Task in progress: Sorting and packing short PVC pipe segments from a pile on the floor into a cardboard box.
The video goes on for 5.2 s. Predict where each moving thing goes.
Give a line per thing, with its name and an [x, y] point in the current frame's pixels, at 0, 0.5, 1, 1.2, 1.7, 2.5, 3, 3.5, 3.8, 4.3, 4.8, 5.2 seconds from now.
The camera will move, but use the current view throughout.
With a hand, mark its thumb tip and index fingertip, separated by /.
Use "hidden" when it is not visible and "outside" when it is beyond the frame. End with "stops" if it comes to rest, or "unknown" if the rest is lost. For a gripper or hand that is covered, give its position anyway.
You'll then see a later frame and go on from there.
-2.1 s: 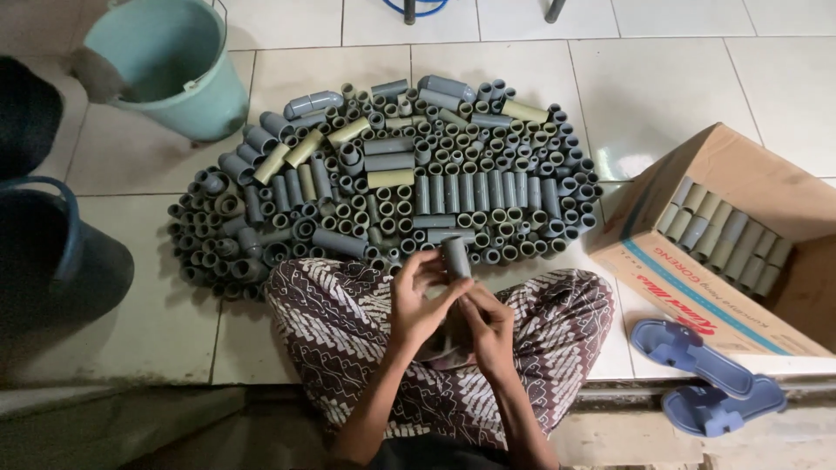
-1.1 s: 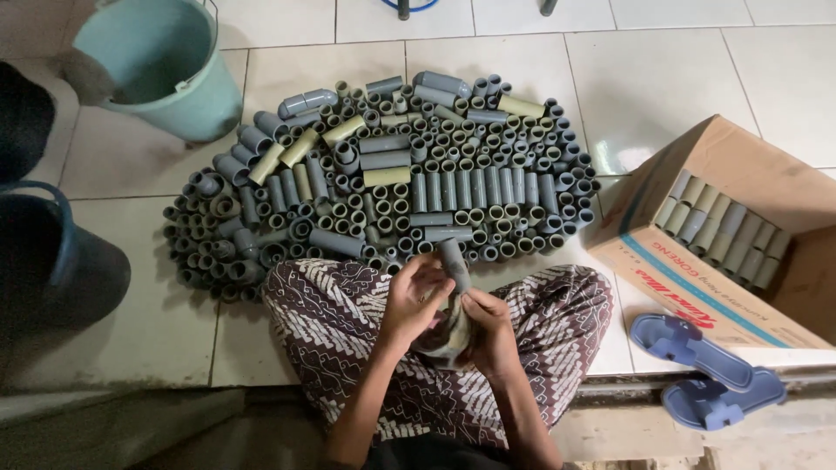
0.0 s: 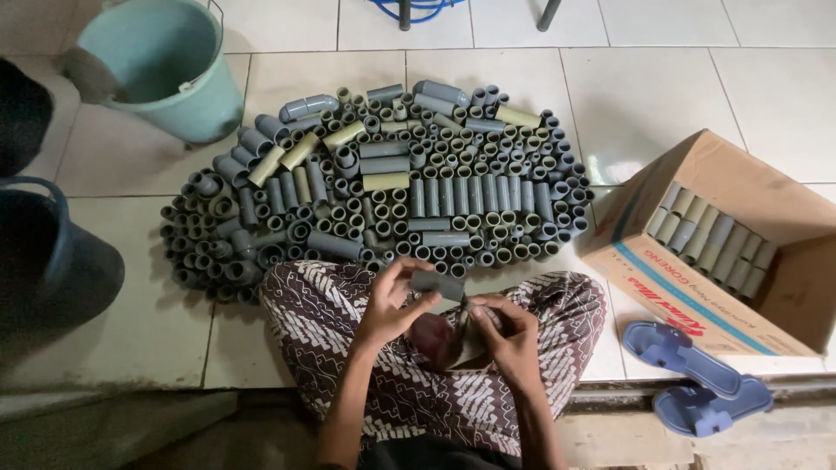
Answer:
dirty olive and maroon rag: [455, 339] [458, 339] [448, 341] [445, 344] [440, 347] [449, 352] [457, 337] [459, 354] [464, 345] [548, 374] [704, 377] [713, 338]
short grey PVC pipe segment: [438, 285] [444, 284] [440, 275] [441, 279] [449, 280] [460, 281] [458, 266] [461, 286] [465, 282] [484, 277] [548, 193] [605, 133]
left hand: [437, 302]/[426, 268] [461, 298]/[425, 242] [455, 285]/[423, 255] [454, 289]/[429, 260] [445, 295]/[448, 266] [458, 296]/[460, 248] [479, 289]/[453, 241] [472, 306]/[465, 258] [475, 298]/[459, 250] [500, 305]/[509, 302] [563, 216]/[547, 177] [602, 142]/[628, 124]
right hand: [473, 315]/[469, 305] [470, 297]/[472, 288] [442, 314]/[452, 294] [447, 310]/[446, 298] [450, 321]/[437, 294] [466, 332]/[452, 317] [471, 298]/[472, 293] [477, 321]/[469, 323] [477, 311]/[472, 315] [587, 356]/[564, 346] [773, 380]/[746, 358] [757, 335]/[733, 315]

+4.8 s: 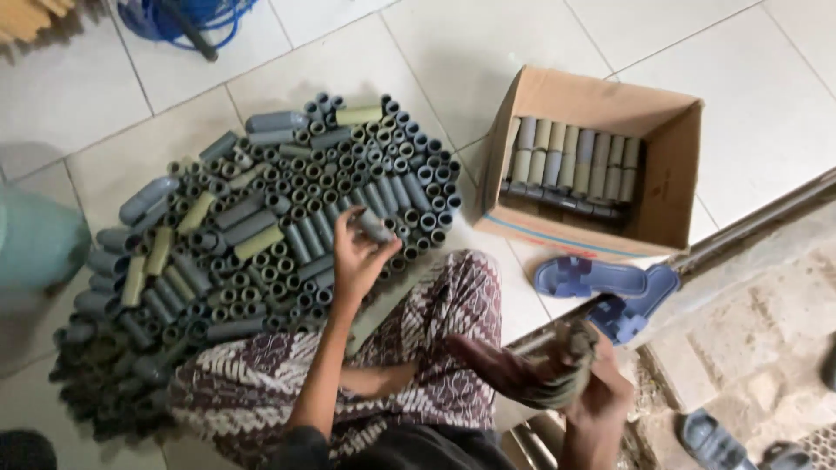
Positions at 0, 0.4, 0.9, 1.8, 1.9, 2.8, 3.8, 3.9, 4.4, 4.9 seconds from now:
dirty olive and maroon rag: [538, 371] [559, 306] [546, 304] [569, 330] [574, 332] [575, 351] outside outside [412, 453] outside
short grey PVC pipe segment: [374, 227] [430, 113] [436, 133] hidden hidden hidden hidden hidden hidden hidden
short dark grey PVC pipe segment: hidden hidden hidden [508, 196] [504, 192] [503, 323] [424, 427] [392, 414] [378, 437] [362, 440]
left hand: [396, 243]/[367, 211] [433, 122]/[446, 97] [438, 134]/[431, 139] [506, 212]/[502, 218] [505, 208]/[498, 212] [537, 377]/[548, 322] [455, 459]/[447, 446] [431, 452]/[413, 436] outside/[412, 453] outside/[393, 462]
right hand: [589, 354]/[569, 336] [591, 291]/[574, 272] [581, 284]/[561, 282] [602, 319]/[588, 312] [605, 319]/[589, 307] [571, 376]/[605, 324] outside/[465, 450] outside/[479, 460] outside outside

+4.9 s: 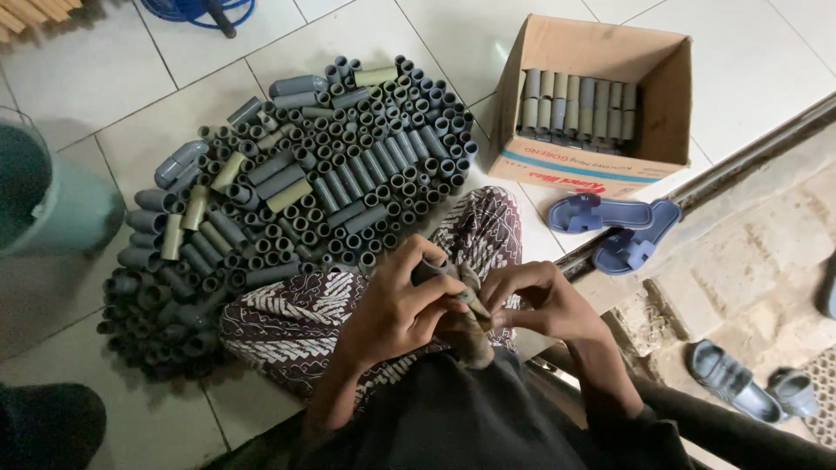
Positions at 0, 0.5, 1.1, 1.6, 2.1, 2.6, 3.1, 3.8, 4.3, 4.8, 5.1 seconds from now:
dirty olive and maroon rag: [468, 326] [483, 272] [448, 316] [423, 344] [398, 362] [395, 344] [405, 290] [354, 247] [341, 243] [350, 236] [358, 234]
short dark grey PVC pipe segment: [431, 277] [401, 269] [425, 280] [397, 316] [379, 333] [365, 305] [373, 268] [345, 227] [325, 229] [338, 229] [343, 221]
left hand: [468, 298]/[457, 294] [419, 271]/[425, 257] [412, 277]/[414, 239] [410, 330]/[362, 271] [364, 335]/[361, 290] [355, 326]/[353, 283] [371, 281]/[369, 241] [355, 242]/[349, 218] [334, 238]/[326, 215] [331, 237]/[343, 222] [359, 231]/[351, 217]
right hand: [486, 324]/[482, 321] [519, 280]/[519, 285] [454, 287]/[457, 275] [404, 318]/[406, 315] [380, 333]/[380, 333] [386, 341]/[377, 334] [391, 258]/[386, 258] [346, 229]/[339, 229] [323, 222]/[317, 223] [333, 215]/[328, 219] [344, 216]/[344, 218]

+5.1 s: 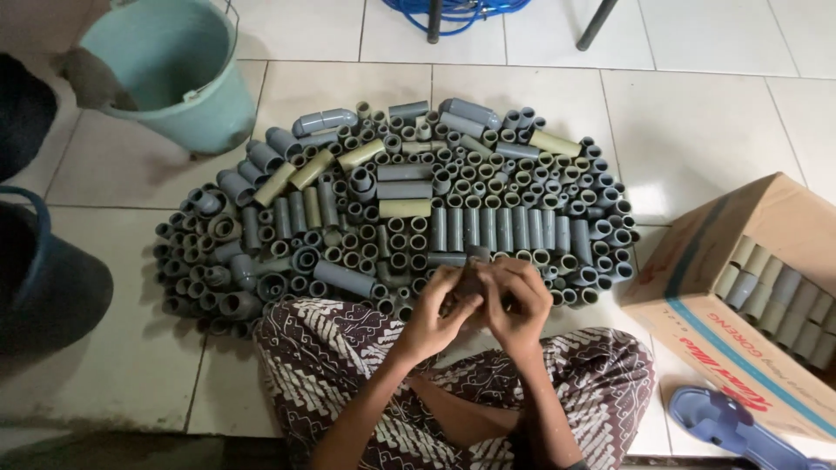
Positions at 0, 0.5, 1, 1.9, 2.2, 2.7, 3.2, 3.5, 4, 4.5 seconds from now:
dirty olive and maroon rag: [489, 300] [522, 298] [511, 293] [512, 305] [494, 312] [555, 304] [544, 304] [524, 307] [505, 294] [487, 306]
short dark grey PVC pipe segment: [472, 273] [534, 243] [501, 250] [495, 264] [480, 246] [386, 228] hidden hidden hidden hidden
short dark grey PVC pipe segment: hidden hidden hidden hidden hidden hidden [382, 233] [398, 234] [482, 277] [478, 270]
left hand: [484, 296]/[482, 273] [524, 274]/[526, 240] [498, 280]/[498, 258] [491, 280]/[508, 302] [481, 276]/[491, 299] [396, 229]/[376, 238] [390, 246]/[371, 237] [413, 245]/[395, 234] [489, 285]/[479, 269] [476, 276]/[473, 274]
right hand: [485, 272]/[483, 274] [536, 262]/[539, 257] [500, 276]/[502, 276] [510, 264]/[512, 270] [484, 277]/[481, 279] [603, 279]/[603, 277] [587, 278]/[591, 275] [544, 275]/[554, 267] [494, 267]/[495, 269] [484, 266]/[486, 272]

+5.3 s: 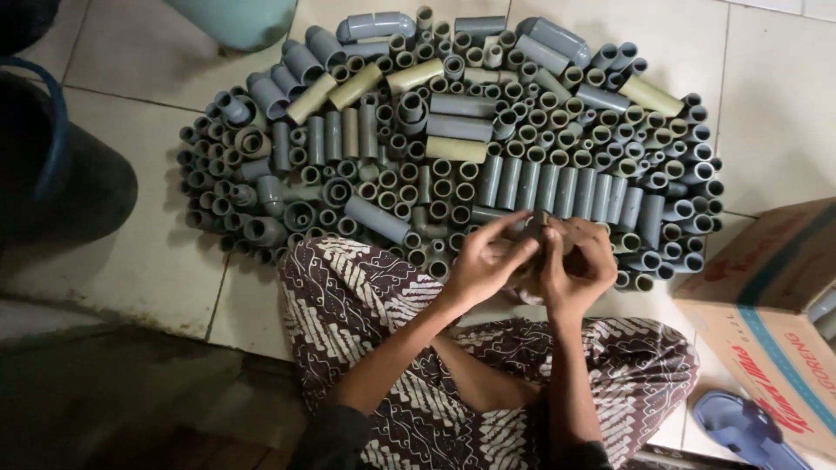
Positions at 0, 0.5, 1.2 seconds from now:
short dark grey PVC pipe segment: [536, 235] [531, 230] [517, 232]
left hand: [538, 249]/[533, 215] [535, 247]/[533, 231] [518, 246]/[525, 203]
right hand: [551, 226]/[550, 230] [549, 228]/[548, 232] [535, 239]/[532, 234]

